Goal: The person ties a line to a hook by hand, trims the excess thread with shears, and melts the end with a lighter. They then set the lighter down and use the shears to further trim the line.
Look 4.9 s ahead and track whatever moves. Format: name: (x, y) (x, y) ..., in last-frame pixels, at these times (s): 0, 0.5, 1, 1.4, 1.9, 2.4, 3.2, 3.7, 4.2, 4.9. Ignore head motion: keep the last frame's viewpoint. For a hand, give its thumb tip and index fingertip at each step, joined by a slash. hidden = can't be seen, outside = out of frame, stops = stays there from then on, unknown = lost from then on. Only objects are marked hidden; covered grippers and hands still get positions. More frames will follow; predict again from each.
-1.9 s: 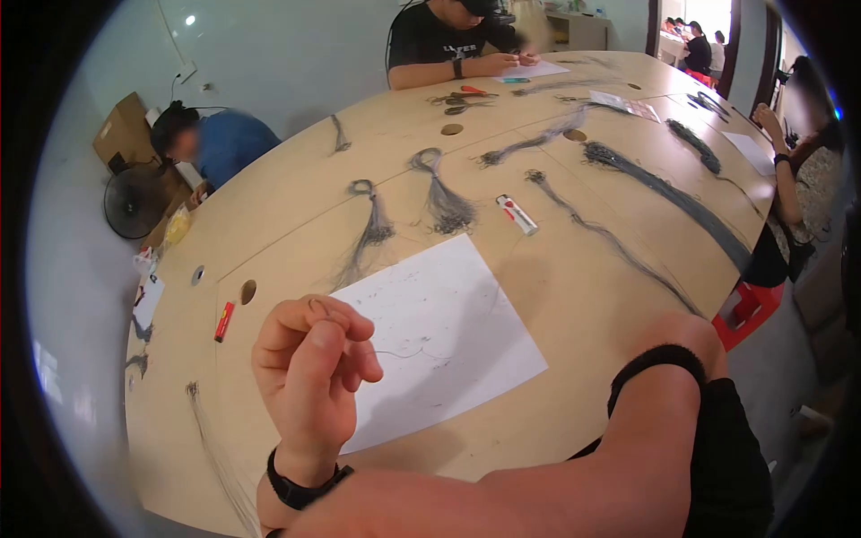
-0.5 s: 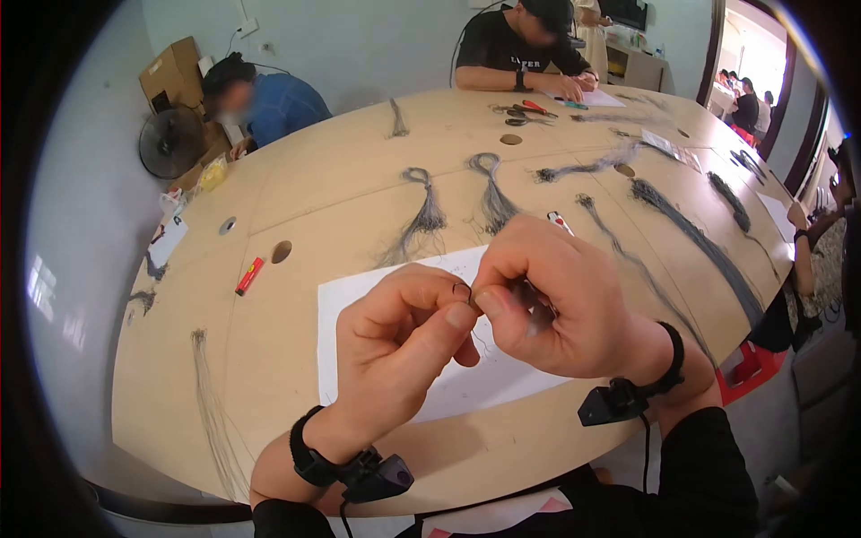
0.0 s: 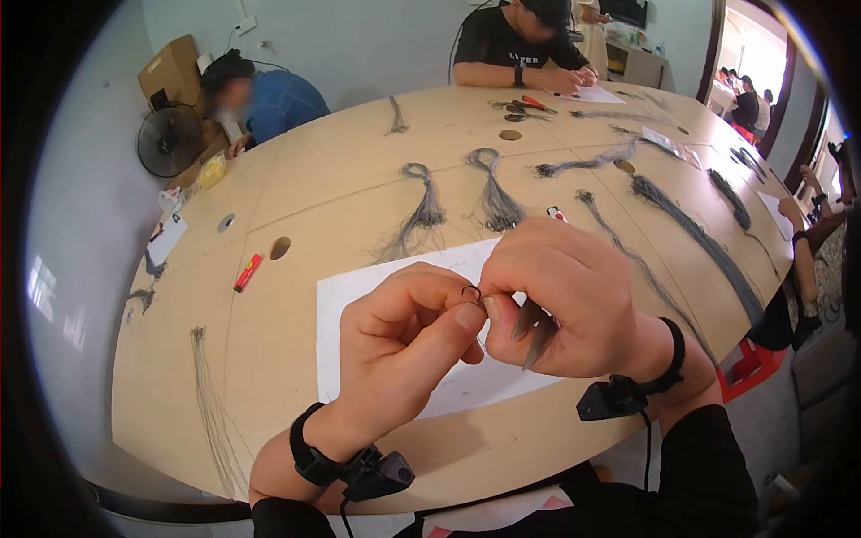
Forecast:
fishing hook with thin line: (472, 295) (468, 287) (479, 293) (471, 289) (453, 277) (444, 286) (450, 285) (461, 278) (471, 284) (430, 260)
pink-handled thread shears: (534, 327) (550, 318) (534, 341) (552, 303) (553, 229) (537, 249) (525, 276) stops
left hand: (464, 313)/(471, 306) (460, 308)/(469, 300) (473, 317)/(482, 308) (466, 313)/(475, 304) (449, 295)/(453, 296) (445, 299)/(454, 297) (444, 302)/(454, 303) (456, 300)/(465, 294) (465, 303)/(474, 301) (424, 284)/(441, 280)
right hand: (503, 284)/(500, 282) (513, 276)/(501, 267) (498, 292)/(511, 286) (520, 288)/(510, 279) (529, 219)/(528, 200) (496, 270)/(502, 255) (555, 218)/(559, 216) (509, 291)/(482, 268) (517, 236)/(515, 233) (551, 216)/(564, 213)

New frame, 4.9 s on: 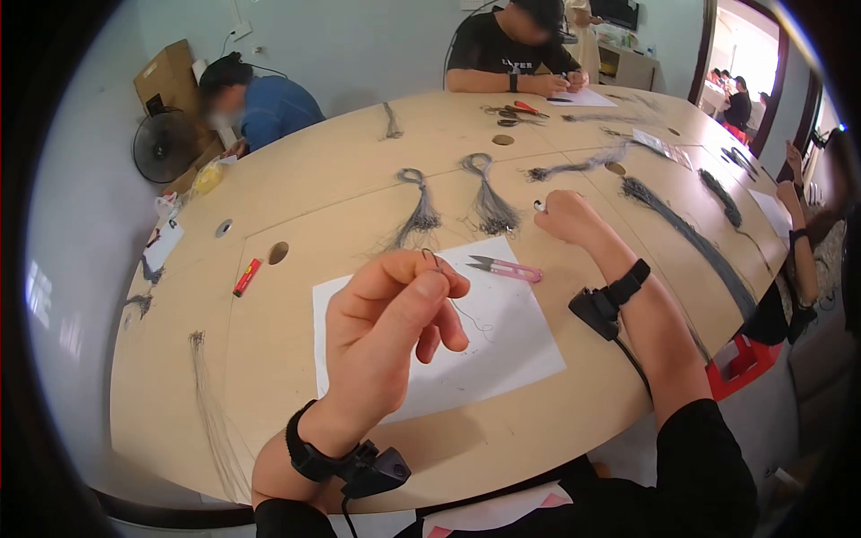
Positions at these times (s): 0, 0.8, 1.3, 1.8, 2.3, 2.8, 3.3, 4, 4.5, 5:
fishing hook with thin line: (432, 257) (463, 280) (459, 275) (460, 284) (470, 294) (483, 301) (469, 291) (462, 280) (439, 260) (445, 263)
white and red lighter with black top: (542, 207) (526, 273) (543, 246) (522, 330) (550, 294) (535, 323) (526, 286) (532, 266) (514, 241) (510, 273)
left hand: (426, 279)/(442, 275) (466, 304)/(469, 301) (456, 301)/(463, 300) (460, 306)/(465, 310) (471, 318)/(475, 319) (476, 325)/(479, 321) (468, 313)/(470, 315) (460, 305)/(463, 292) (439, 289)/(448, 280) (446, 289)/(447, 277)
right hand: (544, 218)/(556, 215) (497, 291)/(485, 279) (507, 280)/(498, 270) (494, 301)/(489, 281) (511, 296)/(502, 289) (509, 307)/(508, 300) (505, 293)/(496, 286) (496, 291)/(487, 274) (508, 262)/(503, 275) (514, 203)/(496, 305)

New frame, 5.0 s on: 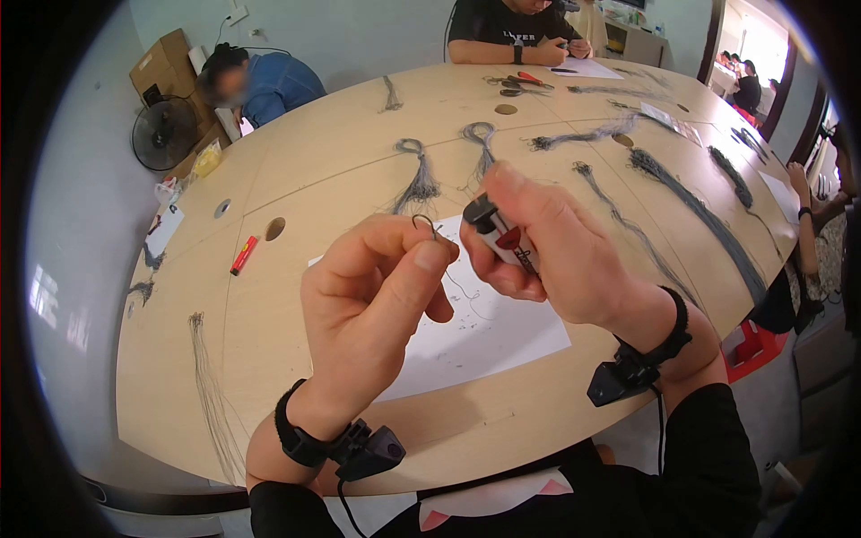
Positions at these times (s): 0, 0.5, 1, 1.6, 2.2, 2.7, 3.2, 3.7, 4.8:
fishing hook with thin line: (426, 223) (414, 218) (434, 226) (438, 227) (442, 232) (442, 232) (433, 226) (441, 239) (451, 236)
white and red lighter with black top: (500, 234) (500, 212) (489, 242) (486, 246) (484, 249) (485, 250) (494, 237) (496, 228) (513, 221)
left hand: (427, 254)/(430, 240) (407, 243)/(418, 237) (433, 255)/(439, 245) (439, 255)/(447, 249) (441, 260)/(446, 255) (441, 260)/(446, 255) (437, 256)/(442, 250) (442, 259)/(445, 258) (438, 256)/(446, 241)
right hand: (503, 152)/(486, 272) (512, 148)/(478, 232) (482, 180)/(489, 268) (487, 191)/(484, 268) (490, 193)/(490, 272) (495, 195)/(494, 271) (499, 173)/(491, 268) (473, 254)/(467, 231) (486, 236)/(480, 221)

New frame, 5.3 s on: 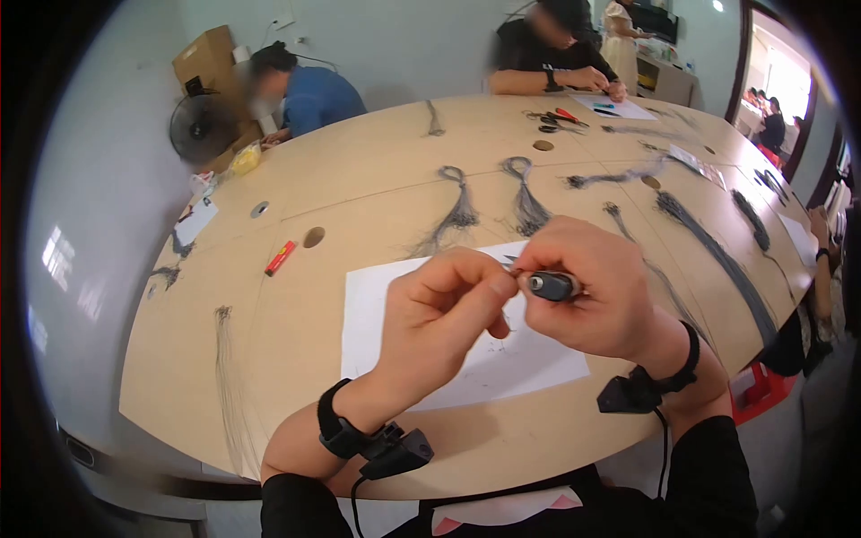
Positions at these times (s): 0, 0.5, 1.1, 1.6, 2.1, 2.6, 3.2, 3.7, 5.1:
fishing hook with thin line: (513, 269) (511, 264) (505, 261) (506, 264) (515, 271) (516, 277) (520, 291) (511, 280) (520, 289)
white and red lighter with black top: (554, 285) (559, 284) (567, 287) (554, 323) (567, 312) (582, 300) (543, 337) (564, 301) (546, 323)
left hand: (499, 283)/(509, 283) (493, 274)/(508, 281) (489, 273)/(502, 278) (490, 278)/(504, 280) (502, 288)/(510, 286) (504, 295)/(514, 295) (511, 301)/(513, 305) (500, 293)/(505, 294) (507, 299)/(513, 293)
right hand: (535, 279)/(530, 266) (536, 281)/(536, 266) (547, 275)/(550, 251) (536, 281)/(540, 267) (542, 283)/(541, 270) (556, 272)/(556, 260) (535, 312)/(548, 295) (541, 308)/(536, 278) (536, 302)/(539, 283)

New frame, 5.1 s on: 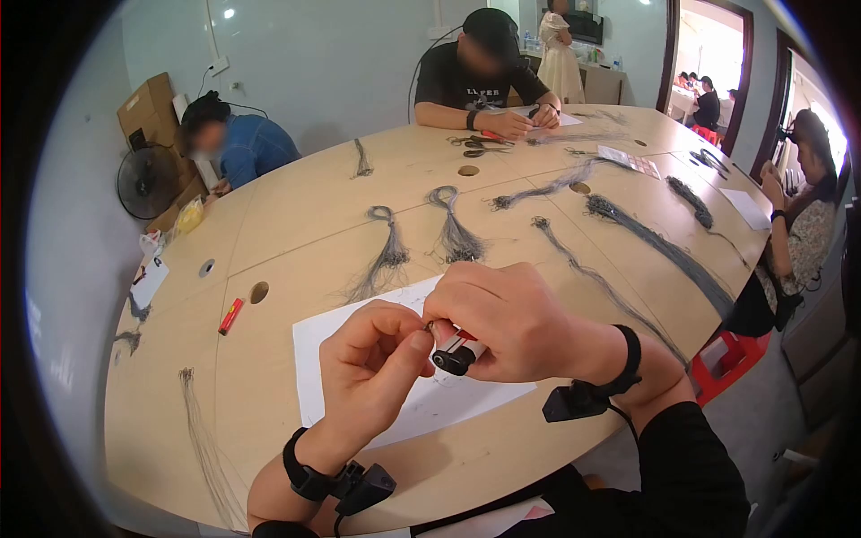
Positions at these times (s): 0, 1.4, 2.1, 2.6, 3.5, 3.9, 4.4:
fishing hook with thin line: (429, 327) (396, 318) (367, 306) (373, 308) (368, 303) (371, 311) (403, 314)
white and red lighter with black top: (459, 354) (467, 311) (481, 292) (469, 289) (467, 266) (545, 214) (500, 318)
left hand: (419, 338)/(423, 332) (389, 328)/(392, 320) (364, 318)/(368, 312) (364, 322)/(371, 318) (366, 313)/(369, 312) (362, 321)/(365, 319) (395, 331)/(401, 317)
right hand: (449, 336)/(443, 320) (466, 291)/(443, 265) (476, 278)/(454, 253) (482, 277)/(452, 247) (482, 250)/(460, 209) (525, 199)/(512, 170) (458, 312)/(437, 288)

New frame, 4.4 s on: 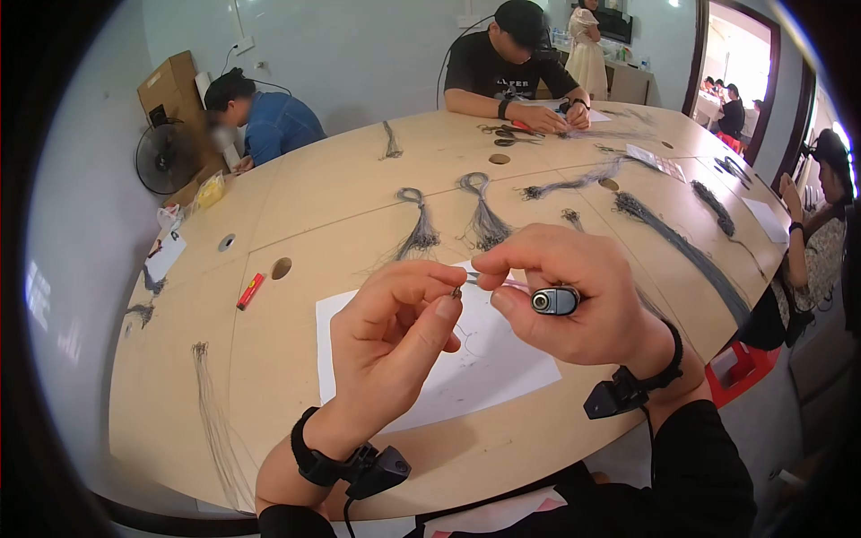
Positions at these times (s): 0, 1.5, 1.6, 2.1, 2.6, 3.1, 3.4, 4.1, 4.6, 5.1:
fishing hook with thin line: (456, 292) (464, 288) (466, 289) (487, 312) (462, 290) (480, 307) stops
white and red lighter with black top: (556, 300) (538, 304) (538, 309) (521, 339) (537, 348) (531, 357) (532, 365) (524, 343) (529, 331) (527, 329)
left hand: (446, 309)/(454, 295) (457, 302)/(465, 297) (456, 306)/(464, 301) (477, 321)/(484, 319) (451, 309)/(468, 307) (473, 322)/(478, 320) (477, 325)/(484, 321) (473, 323)/(480, 324) (465, 317)/(475, 314) (475, 321)/(477, 319)
right hand: (513, 293)/(496, 266) (503, 311)/(499, 281) (501, 314)/(495, 282) (503, 318)/(510, 311) (504, 294)/(499, 282) (503, 323)/(509, 304) (508, 325)/(516, 309) (501, 322)/(513, 310) (503, 314)/(505, 300) (506, 317)/(511, 303)

